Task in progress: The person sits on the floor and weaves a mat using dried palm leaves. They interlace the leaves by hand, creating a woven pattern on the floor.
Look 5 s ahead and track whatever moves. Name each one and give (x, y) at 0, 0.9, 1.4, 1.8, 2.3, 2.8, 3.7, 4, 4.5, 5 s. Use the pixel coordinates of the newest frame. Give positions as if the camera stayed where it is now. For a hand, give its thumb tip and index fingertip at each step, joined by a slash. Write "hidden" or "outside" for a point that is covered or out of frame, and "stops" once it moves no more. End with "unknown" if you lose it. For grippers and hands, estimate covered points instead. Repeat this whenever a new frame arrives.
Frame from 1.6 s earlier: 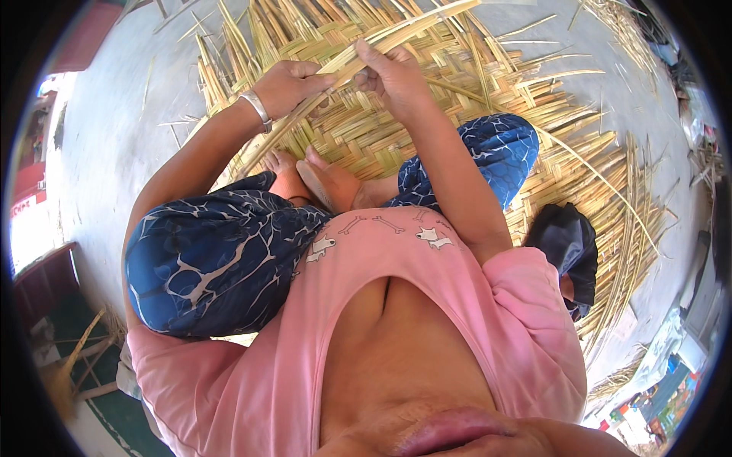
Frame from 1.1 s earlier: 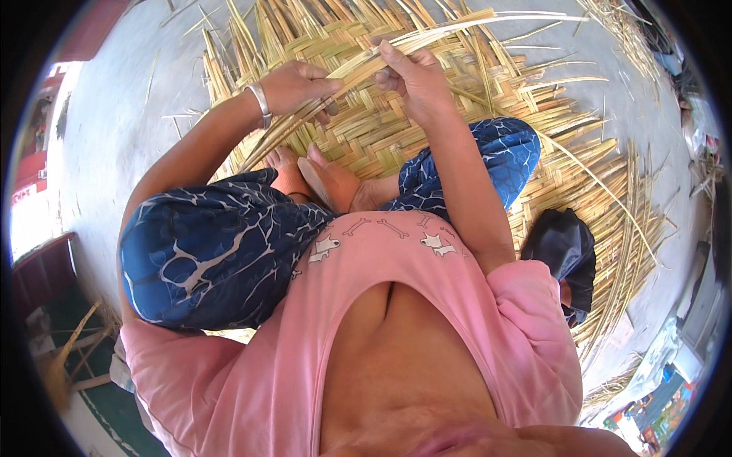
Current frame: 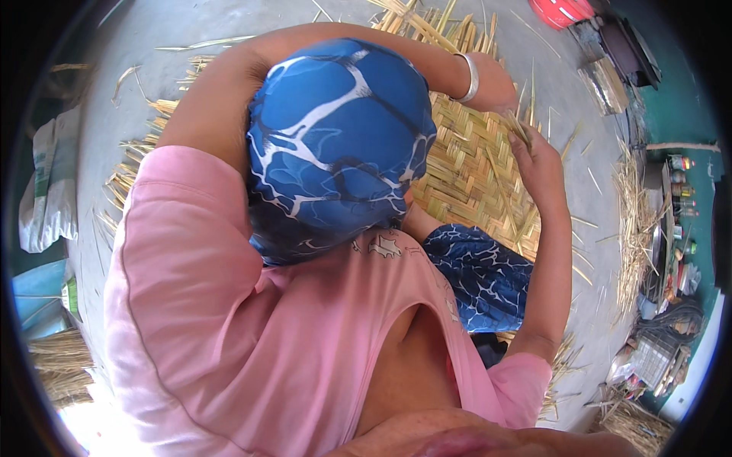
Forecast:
bunch of long dried palm leaf strips: (517, 126) (444, 83) (494, 84) (490, 131) (474, 100) (458, 38) outside outside outside (472, 6)
left hand: (503, 115)/(494, 106) (471, 81)/(454, 82) (477, 80)/(461, 80) (469, 116)/(448, 114) (462, 94)/(442, 93) (486, 38)/(466, 33) outside outside outside (448, 6)/(437, 8)
right hand: (515, 136)/(521, 123) (551, 288)/(557, 289) (480, 289)/(495, 296) (480, 287)/(496, 292) (485, 281)/(502, 284) (486, 282)/(503, 287) (484, 300)/(498, 305) (483, 301)/(496, 305) (476, 297)/(491, 301) (537, 246)/(549, 252)

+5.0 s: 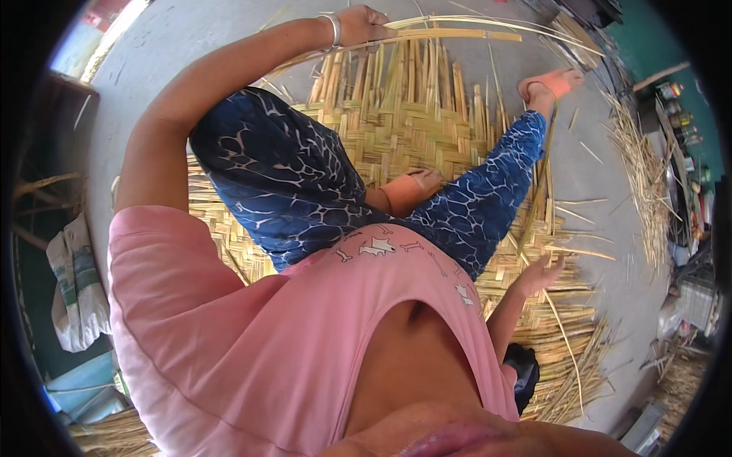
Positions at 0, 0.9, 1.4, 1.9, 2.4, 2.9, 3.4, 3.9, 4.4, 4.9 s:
bunch of long dried palm leaf strips: (417, 29) (422, 96) (434, 116) (423, 106) (408, 103) (408, 100) (381, 108) (398, 110) (389, 110) (397, 116)
left hand: (392, 38)/(383, 42) (400, 74)/(403, 63) (394, 97)/(392, 94) (406, 88)/(406, 89) (366, 69)/(373, 68) (376, 62)/(382, 59) (359, 99)/(357, 94) (358, 104)/(359, 100) (356, 108)/(354, 104) (379, 101)/(376, 94)
right hand: (548, 255)/(562, 256) (423, 99)/(421, 107) (434, 98)/(428, 102) (420, 105)/(416, 109) (409, 106)/(409, 113) (407, 106)/(408, 115) (407, 118)/(413, 120) (406, 112)/(413, 116) (405, 112)/(410, 115) (411, 115)/(416, 116)

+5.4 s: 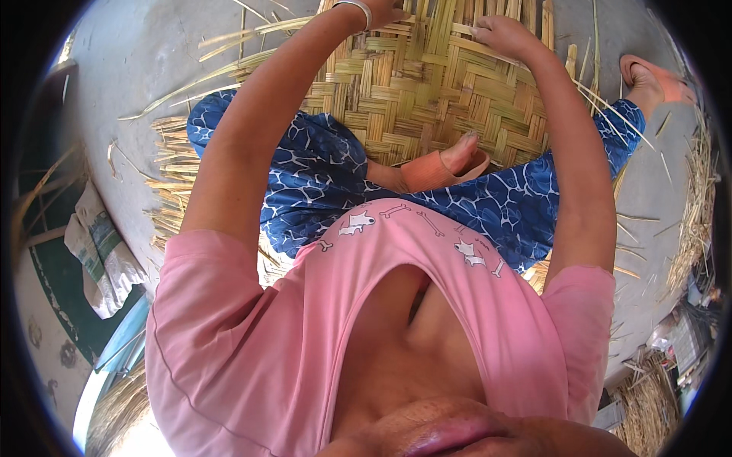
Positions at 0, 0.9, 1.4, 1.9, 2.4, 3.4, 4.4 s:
bunch of long dried palm leaf strips: (440, 25) (445, 30) (445, 34) (447, 37) (444, 37) (397, 27) (386, 25)
left hand: (400, 15)/(388, 11) (401, 19)/(387, 15) (396, 25)/(385, 16) (395, 31)/(383, 22) (396, 32)/(387, 25) (352, 29)/(349, 25) (361, 6)/(369, 3)
right hand: (474, 30)/(486, 35) (476, 38)/(492, 37) (469, 38)/(480, 40) (464, 40)/(477, 44) (462, 23)/(477, 31) (444, 29)/(450, 29) (395, 22)/(405, 17)

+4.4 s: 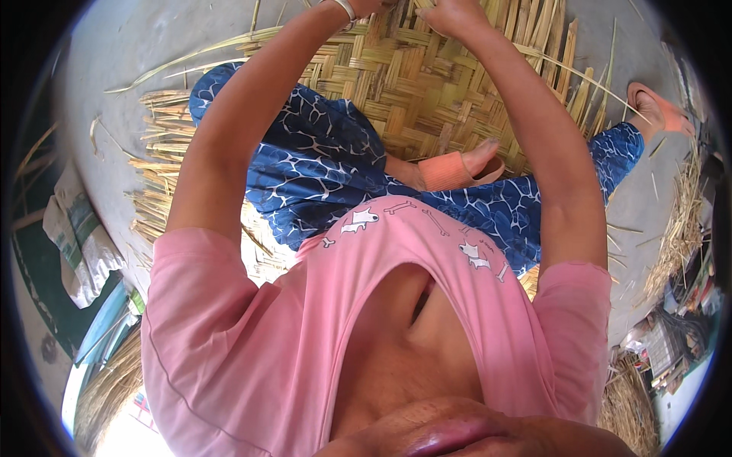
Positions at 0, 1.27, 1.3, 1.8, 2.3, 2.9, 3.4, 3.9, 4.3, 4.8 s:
bunch of long dried palm leaf strips: (412, 17) (409, 18) (408, 18) (404, 24) (433, 28) (434, 30) (428, 29) (426, 25) (422, 27) (444, 40)
left hand: outside outside (374, 1)/outside (366, 22)/(362, 12) (378, 7)/(351, 3) (359, 6)/(348, 2) (354, 11)/(341, 6) (361, 12)/(346, 11) (355, 9)/(343, 10) (428, 43)/(422, 3)
right hand: (424, 16)/(434, 12) (418, 20)/(421, 21) (417, 19)/(420, 21) (424, 19)/(425, 6) (472, 65)/(486, 39) (468, 67)/(486, 40) (465, 66)/(483, 39) (461, 62)/(479, 37) (461, 62)/(480, 37) (467, 47)/(484, 31)

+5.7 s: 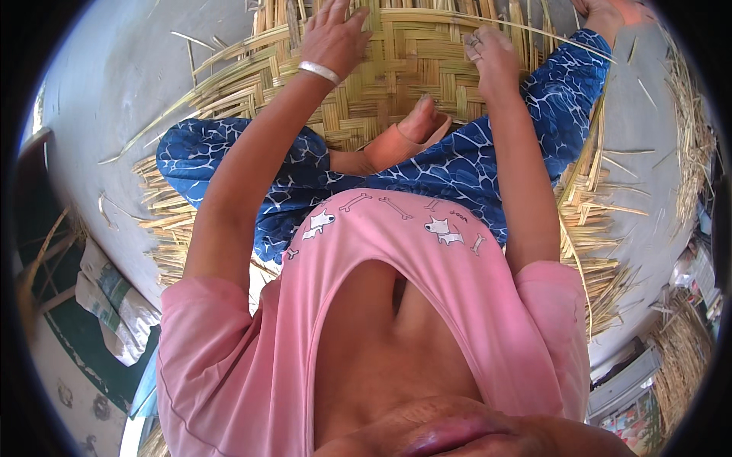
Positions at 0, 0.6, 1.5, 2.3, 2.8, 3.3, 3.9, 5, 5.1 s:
bunch of long dried palm leaf strips: (406, 17) (441, 12) (422, 23) stops
left hand: (368, 33)/(364, 6) (413, 16)/(401, 7) outside outside outside outside outside (409, 7)/(397, 5) (410, 8)/(399, 3)
right hand: (476, 26)/(472, 25) (487, 13)/(473, 14) outside outside (452, 5)/(457, 2) (455, 3)/outside outside outside outside

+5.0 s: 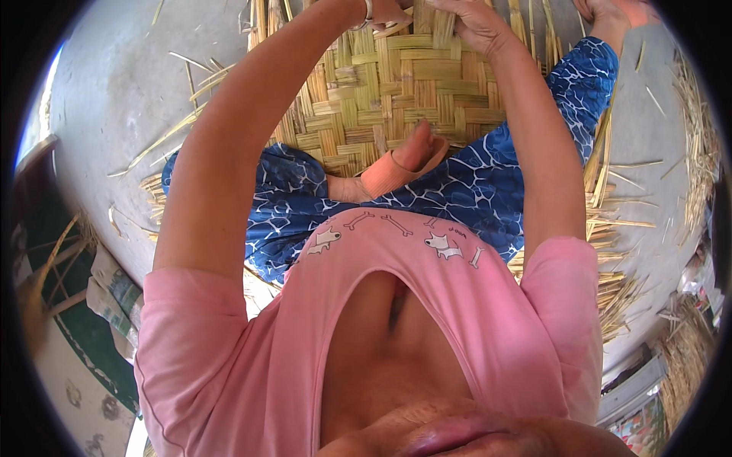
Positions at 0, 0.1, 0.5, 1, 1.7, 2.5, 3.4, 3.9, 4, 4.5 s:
bunch of long dried palm leaf strips: (417, 34) (419, 35) (423, 28) (399, 31) (388, 29) (369, 35) (372, 33) (372, 35) (377, 33) (408, 29)
left hand: (408, 21)/(397, 18) (410, 22)/(399, 17) (411, 21)/(411, 14) (352, 43)/(342, 23) (271, 60)/(259, 49) (264, 58)/(255, 58) (266, 50)/(267, 45) (263, 51)/(258, 44) (287, 44)/(282, 25) (399, 55)/(395, 21)
right hand: (430, 0)/outside outside (478, 15)/(476, 11) (470, 24)/(471, 19) (480, 31)/(480, 19) (464, 30)/(479, 31) (480, 28)/(479, 25) (472, 26)/(469, 19) (479, 27)/(477, 21) (514, 11)/(516, 11)

